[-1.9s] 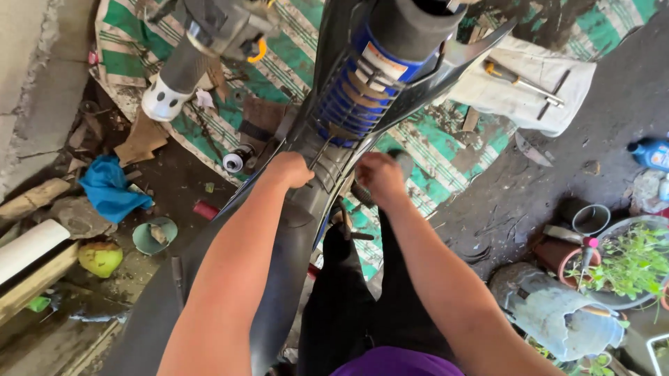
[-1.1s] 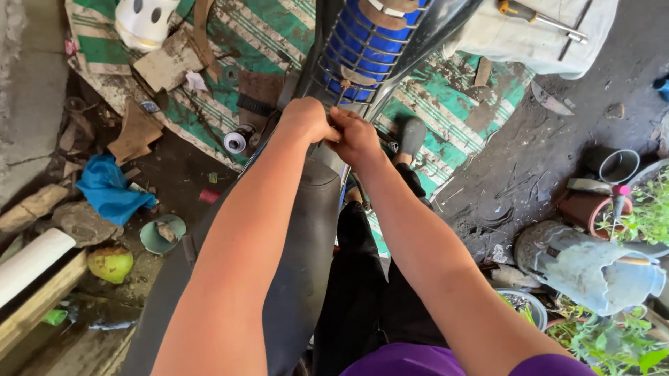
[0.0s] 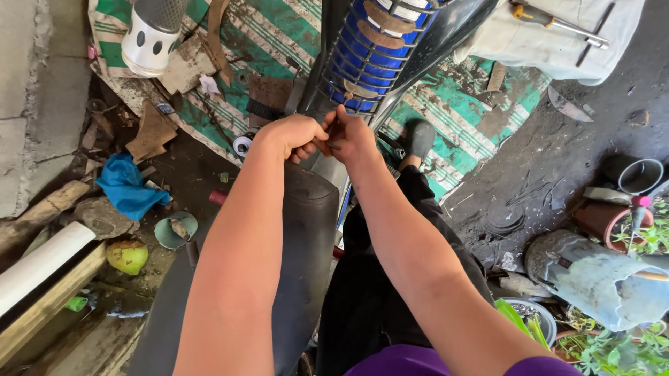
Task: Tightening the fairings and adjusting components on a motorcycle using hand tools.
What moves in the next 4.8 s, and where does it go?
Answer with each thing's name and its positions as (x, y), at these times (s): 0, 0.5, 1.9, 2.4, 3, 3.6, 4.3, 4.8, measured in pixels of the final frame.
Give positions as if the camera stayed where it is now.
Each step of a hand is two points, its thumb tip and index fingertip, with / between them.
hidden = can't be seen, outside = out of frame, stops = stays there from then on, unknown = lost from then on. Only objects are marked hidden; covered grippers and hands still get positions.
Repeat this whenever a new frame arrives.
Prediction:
left hand: (327, 135)/(319, 148) (331, 138)/(317, 139) (334, 129)/(327, 135) (342, 124)/(326, 127) (339, 121)/(328, 123) stops
right hand: (341, 105)/(329, 113) (342, 107)/(333, 108) (342, 107)/(334, 109) (343, 105)/(337, 109) (347, 99)/(342, 104) (346, 101)/(341, 102) (344, 98)/(342, 104) (344, 94)/(342, 99)

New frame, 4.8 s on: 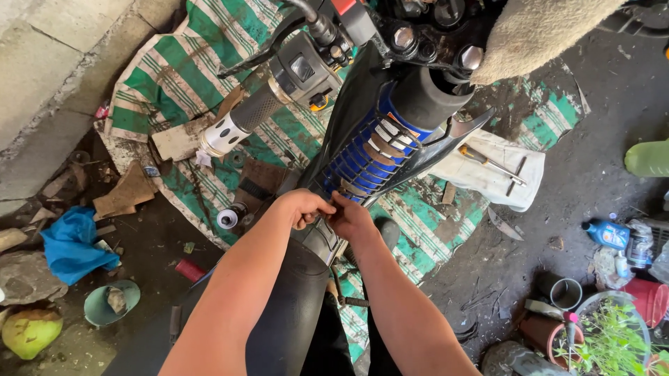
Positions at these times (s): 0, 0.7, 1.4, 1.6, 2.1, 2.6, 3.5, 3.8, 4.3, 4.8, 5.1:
right hand: (335, 191)/(332, 194) (335, 195)/(333, 198) (402, 183)/(401, 178) (340, 214)/(354, 234) (331, 197)/(328, 202) (332, 198)/(329, 199) (333, 196)/(328, 200) (333, 196)/(328, 198) (334, 197)/(329, 198) (335, 196)/(332, 198) (336, 214)/(331, 217)

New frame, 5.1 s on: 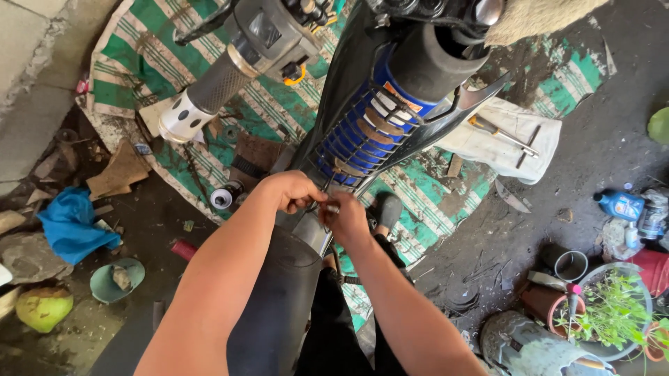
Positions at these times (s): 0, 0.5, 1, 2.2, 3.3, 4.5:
thin metal screwdriver: (322, 194) (322, 191) (319, 190) (459, 328) outside outside
left hand: (329, 200)/(316, 199) (327, 202)/(320, 199) (335, 184)/(319, 199) (458, 337)/(453, 364) outside outside
right hand: (331, 193)/(327, 196) (311, 193)/(305, 217) (317, 189)/(298, 197) (504, 362)/(490, 351) outside outside

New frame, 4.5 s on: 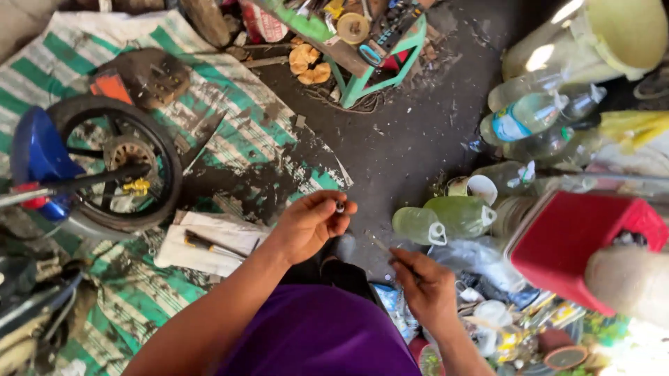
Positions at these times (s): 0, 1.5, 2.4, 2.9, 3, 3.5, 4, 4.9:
thin metal screwdriver: (391, 254) outside outside hidden hidden hidden outside hidden
small bolt with blue washer: (340, 207) outside outside outside outside outside outside outside
left hand: (333, 205)/(344, 199) outside outside outside outside outside outside outside
right hand: (397, 265)/(391, 253) outside outside outside outside outside outside outside

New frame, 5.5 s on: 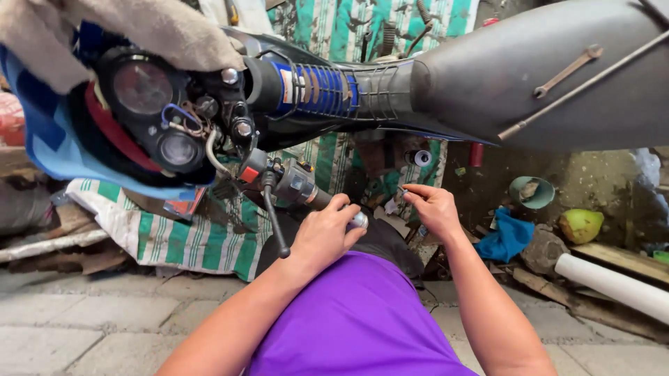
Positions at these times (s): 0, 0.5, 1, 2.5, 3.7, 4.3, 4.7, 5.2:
small bolt with blue washer: (402, 190) (377, 195) (341, 198) (268, 111) (269, 106) hidden hidden hidden
motorcycle handlebar with silver-tipped grips: (296, 186) (255, 193) (196, 178) (103, 150) stops
left hand: (362, 232)/(357, 213) (313, 255)/(302, 254) (224, 268)/(210, 273) (261, 169)/(259, 174) (283, 161)/(289, 157) (279, 161)/(283, 165) (276, 160)/(276, 163) (270, 155)/(266, 160)
right hand: (405, 196)/(404, 187) (381, 203)/(378, 193) (343, 206)/(343, 197) (267, 112)/(267, 112) (267, 108)/(267, 108) (267, 118)/(274, 118) (269, 118)/(269, 118) (263, 167)/(269, 158)

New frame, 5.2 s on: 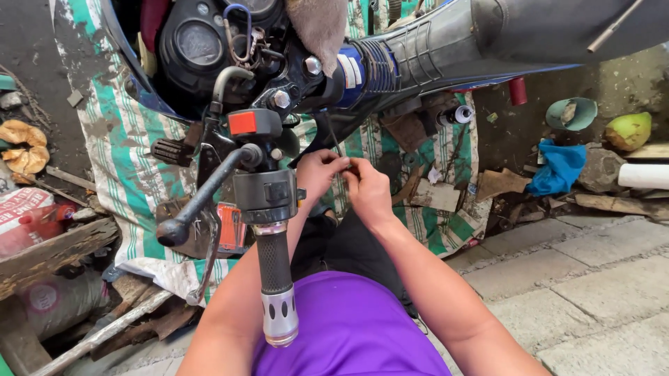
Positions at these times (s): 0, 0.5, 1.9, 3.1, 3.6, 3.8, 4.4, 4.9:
left hand: (348, 157)/(343, 164) (342, 137)/(342, 135) (330, 126)/(333, 125) (333, 119)/(335, 120) (337, 119)/(335, 122) (337, 120)/(333, 126) (338, 120)/(337, 127) (329, 120)/(332, 120)
right hand: (346, 171)/(348, 161) (351, 160)/(344, 161) (337, 155)/(318, 156) (348, 157)/(340, 153) (335, 178)/(348, 153) (349, 173)/(344, 161) (342, 179)/(348, 172) (340, 169)/(336, 181)

